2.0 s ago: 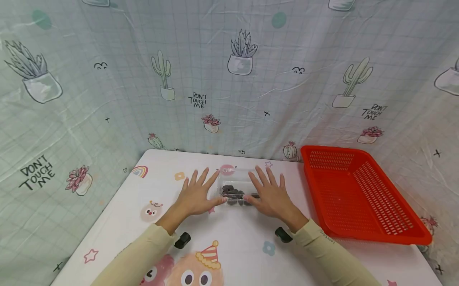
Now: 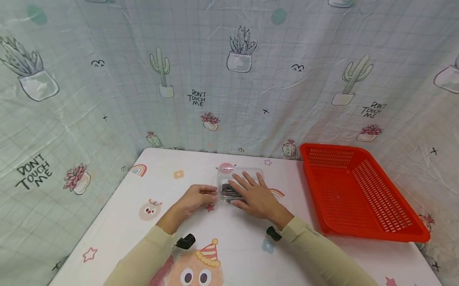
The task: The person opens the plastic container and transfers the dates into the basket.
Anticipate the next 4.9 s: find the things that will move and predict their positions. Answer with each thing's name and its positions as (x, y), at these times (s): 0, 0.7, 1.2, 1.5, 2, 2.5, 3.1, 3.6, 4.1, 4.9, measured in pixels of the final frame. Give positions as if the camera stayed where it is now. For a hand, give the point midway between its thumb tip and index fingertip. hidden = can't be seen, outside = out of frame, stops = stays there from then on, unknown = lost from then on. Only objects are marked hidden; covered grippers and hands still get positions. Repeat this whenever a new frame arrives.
right hand: (229, 192) (218, 199) (216, 197) (216, 195) (216, 193) (219, 190) (223, 186) (234, 185) (245, 183) (253, 161)

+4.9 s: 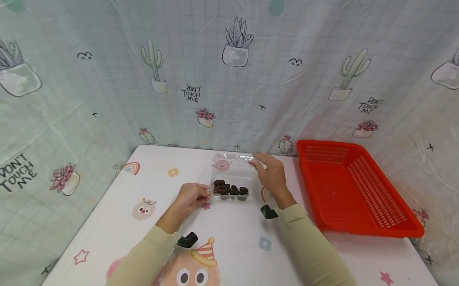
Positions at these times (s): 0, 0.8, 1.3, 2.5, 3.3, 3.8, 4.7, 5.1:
right hand: (249, 158) (254, 150) (256, 159) (254, 169) (242, 169) (227, 178) (215, 189) (216, 189)

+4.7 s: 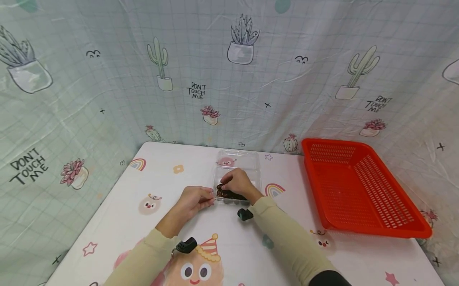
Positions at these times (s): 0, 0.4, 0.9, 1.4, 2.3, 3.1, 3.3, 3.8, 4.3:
dark brown date: (220, 187) (220, 187) (223, 182) (225, 177) (245, 164) (268, 154) (274, 152) (288, 148) (299, 147)
right hand: (219, 186) (220, 186) (222, 183) (226, 177) (244, 164) (268, 154) (274, 152) (288, 148) (300, 146)

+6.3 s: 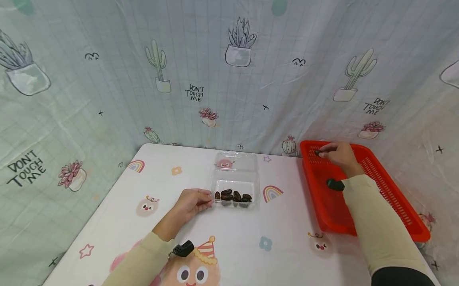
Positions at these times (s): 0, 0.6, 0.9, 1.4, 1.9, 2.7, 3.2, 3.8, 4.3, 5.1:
dark brown date: (317, 153) (317, 156) (316, 158) (315, 163) (314, 166) (315, 171) (315, 176) stops
right hand: (320, 152) (320, 157) (319, 159) (318, 164) (316, 167) (317, 171) (314, 162) (290, 150) (269, 153) (234, 181)

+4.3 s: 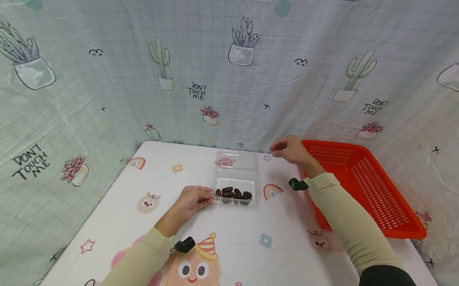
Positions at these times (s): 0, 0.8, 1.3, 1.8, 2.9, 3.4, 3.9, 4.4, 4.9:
dark brown date: (227, 190) (227, 190) (227, 190) (226, 190) (224, 181) (231, 172) (244, 165) (259, 158) (275, 153)
right hand: (270, 152) (235, 178) (225, 190) (225, 191) (225, 181) (232, 172) (245, 164) (260, 157) (277, 152)

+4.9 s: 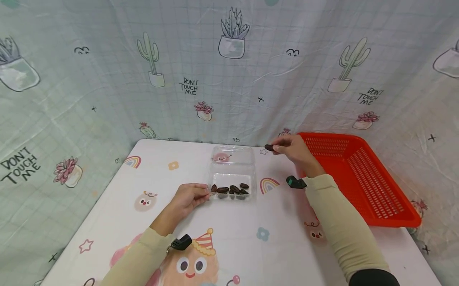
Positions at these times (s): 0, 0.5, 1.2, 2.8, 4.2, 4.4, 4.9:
dark brown date: (270, 148) (287, 146) (307, 147) (321, 157) (314, 166) stops
right hand: (271, 146) (289, 144) (309, 145) (323, 157) unknown

